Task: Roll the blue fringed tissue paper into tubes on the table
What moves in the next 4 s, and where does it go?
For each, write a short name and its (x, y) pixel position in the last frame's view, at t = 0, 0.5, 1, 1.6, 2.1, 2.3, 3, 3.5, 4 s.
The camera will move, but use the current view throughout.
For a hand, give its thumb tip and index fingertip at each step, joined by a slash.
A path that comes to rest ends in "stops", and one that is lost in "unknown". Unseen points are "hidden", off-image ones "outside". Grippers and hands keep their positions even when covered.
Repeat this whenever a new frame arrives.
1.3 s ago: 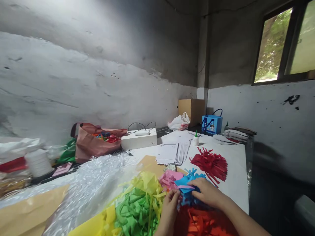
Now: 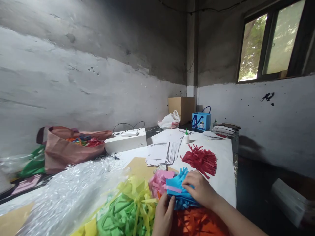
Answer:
blue fringed tissue paper sheet: hidden hidden hidden hidden hidden hidden (194, 163) (216, 146) outside
stack of blue fringed tissue paper: (183, 189) (182, 189) (183, 189) (182, 190) (192, 197) stops
left hand: (176, 195)/(178, 197) (176, 197)/(178, 197) (175, 198)/(178, 196) (176, 198)/(178, 197) (175, 194)/(175, 195) (177, 190)/(177, 190) (174, 177)/(174, 184) (200, 162)/(190, 150) outside
right hand: (184, 185)/(182, 187) (181, 194)/(180, 196) (179, 188)/(181, 189) (179, 196)/(173, 189) (174, 184)/(173, 184) (176, 182)/(176, 184) (208, 139)/(210, 137) (221, 139)/(220, 138) outside

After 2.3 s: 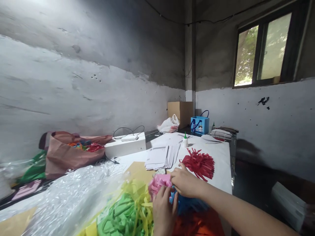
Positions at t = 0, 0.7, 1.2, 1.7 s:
blue fringed tissue paper sheet: hidden (192, 166) (212, 150) outside
left hand: (176, 193)/(176, 193) (172, 180)/(173, 188) (196, 165)/(187, 154) outside
right hand: (174, 185)/(174, 187) (205, 143)/(208, 141) (216, 142)/(215, 142) outside

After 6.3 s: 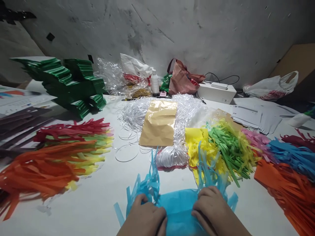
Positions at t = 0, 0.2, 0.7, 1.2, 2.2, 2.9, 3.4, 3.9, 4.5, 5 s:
blue fringed tissue paper sheet: (178, 208) (178, 208) (179, 213) (177, 206) (179, 202) (176, 203) (174, 206) (174, 200) stops
left hand: (160, 217)/(159, 231) (155, 225)/(167, 214) (169, 218)/(165, 227) (159, 205)/(163, 205) (170, 209)/(174, 207) unknown
right hand: (195, 208)/(196, 217) (194, 206)/(194, 215) (195, 212)/(191, 215) (193, 195)/(188, 202) (192, 205)/(185, 210) (193, 196)/(194, 202) (186, 203)/(189, 206) (189, 189)/(192, 196) (182, 197)/(187, 206) (185, 201)/(182, 209)

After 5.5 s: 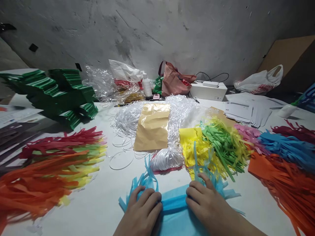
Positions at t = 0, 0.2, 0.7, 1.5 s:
left hand: (158, 209)/(164, 210) (157, 204)/(162, 208) (157, 200)/(163, 205) (161, 200)/(164, 207)
right hand: (189, 198)/(191, 207) (190, 192)/(193, 202) (193, 187)/(191, 196) (183, 197)/(186, 206)

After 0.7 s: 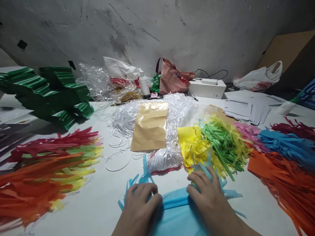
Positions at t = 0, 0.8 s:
right hand: (192, 188)/(190, 198) (182, 198)/(184, 207)

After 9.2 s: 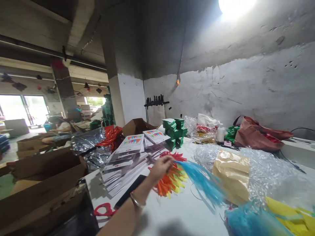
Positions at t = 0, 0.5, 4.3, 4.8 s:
blue fringed tissue paper sheet: (198, 178) (166, 164) stops
blue fringed tissue paper sheet: (253, 222) outside outside outside
left hand: (177, 161)/(177, 163) (221, 200)/(223, 191) unknown

